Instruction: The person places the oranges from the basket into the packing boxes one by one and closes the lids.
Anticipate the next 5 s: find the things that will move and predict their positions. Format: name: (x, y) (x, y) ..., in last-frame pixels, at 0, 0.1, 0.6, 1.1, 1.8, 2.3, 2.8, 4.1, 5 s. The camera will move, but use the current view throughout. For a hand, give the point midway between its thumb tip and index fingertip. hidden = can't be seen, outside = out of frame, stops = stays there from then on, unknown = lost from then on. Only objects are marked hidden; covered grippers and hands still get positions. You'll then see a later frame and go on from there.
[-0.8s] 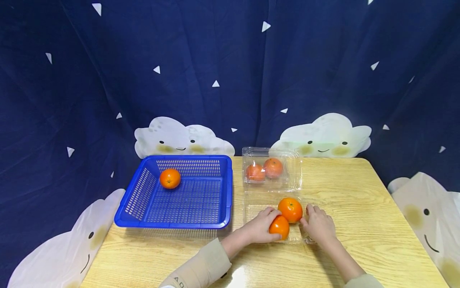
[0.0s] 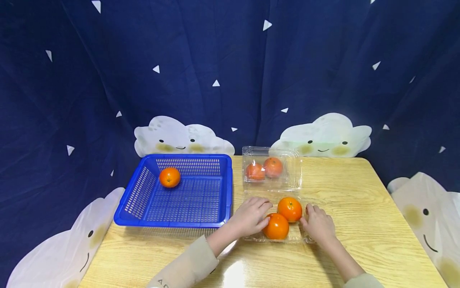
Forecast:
left hand: (272, 211) (269, 209) (246, 194) (224, 185) (198, 178) (185, 176) (178, 176) stops

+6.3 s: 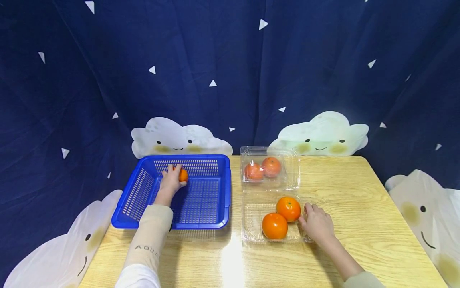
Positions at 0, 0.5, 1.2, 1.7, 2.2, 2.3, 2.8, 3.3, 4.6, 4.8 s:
orange: (180, 175) (186, 173) (204, 170) (215, 171) (231, 175) (235, 177) (249, 188) (254, 198) (256, 208) (256, 208)
left hand: (186, 174) (192, 172) (210, 170) (222, 171) (238, 176) (241, 178) (255, 190) (262, 202) (264, 213) (264, 213)

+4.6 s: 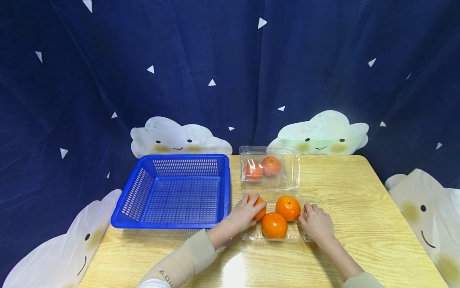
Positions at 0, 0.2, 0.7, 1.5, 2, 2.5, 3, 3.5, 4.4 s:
left hand: (263, 212) (263, 212) (263, 213) (265, 203) (253, 176) (243, 166) (240, 161) (242, 160) (246, 156)

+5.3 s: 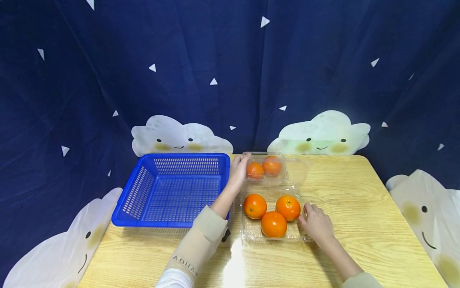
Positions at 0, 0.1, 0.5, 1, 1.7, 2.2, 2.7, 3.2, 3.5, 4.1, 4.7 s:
clear plastic clamshell box: (275, 205) (275, 205) (275, 206) (276, 208) (276, 211) (276, 212) stops
left hand: (251, 158) (252, 159) (256, 166) (258, 175) (259, 188) (260, 194) (260, 202) (260, 210) (260, 217) (259, 226) (248, 223)
right hand: (304, 216) (304, 216) (304, 216) (304, 215) (304, 214) (306, 212) (316, 207) (317, 215) (313, 221) (310, 226) (310, 230)

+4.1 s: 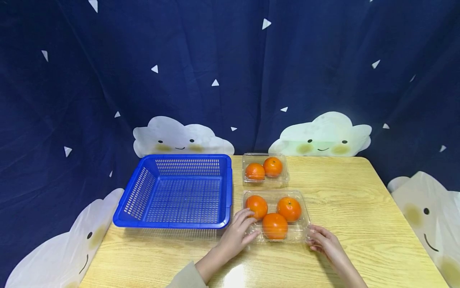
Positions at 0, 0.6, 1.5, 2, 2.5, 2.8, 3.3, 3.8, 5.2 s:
left hand: (260, 227) (249, 224) (246, 237) (247, 237) (247, 236) (247, 236) (244, 228) (257, 225) (260, 220)
right hand: (311, 228) (311, 231) (308, 240) (309, 241) (309, 241) (309, 241) (314, 228) (304, 227) (297, 221)

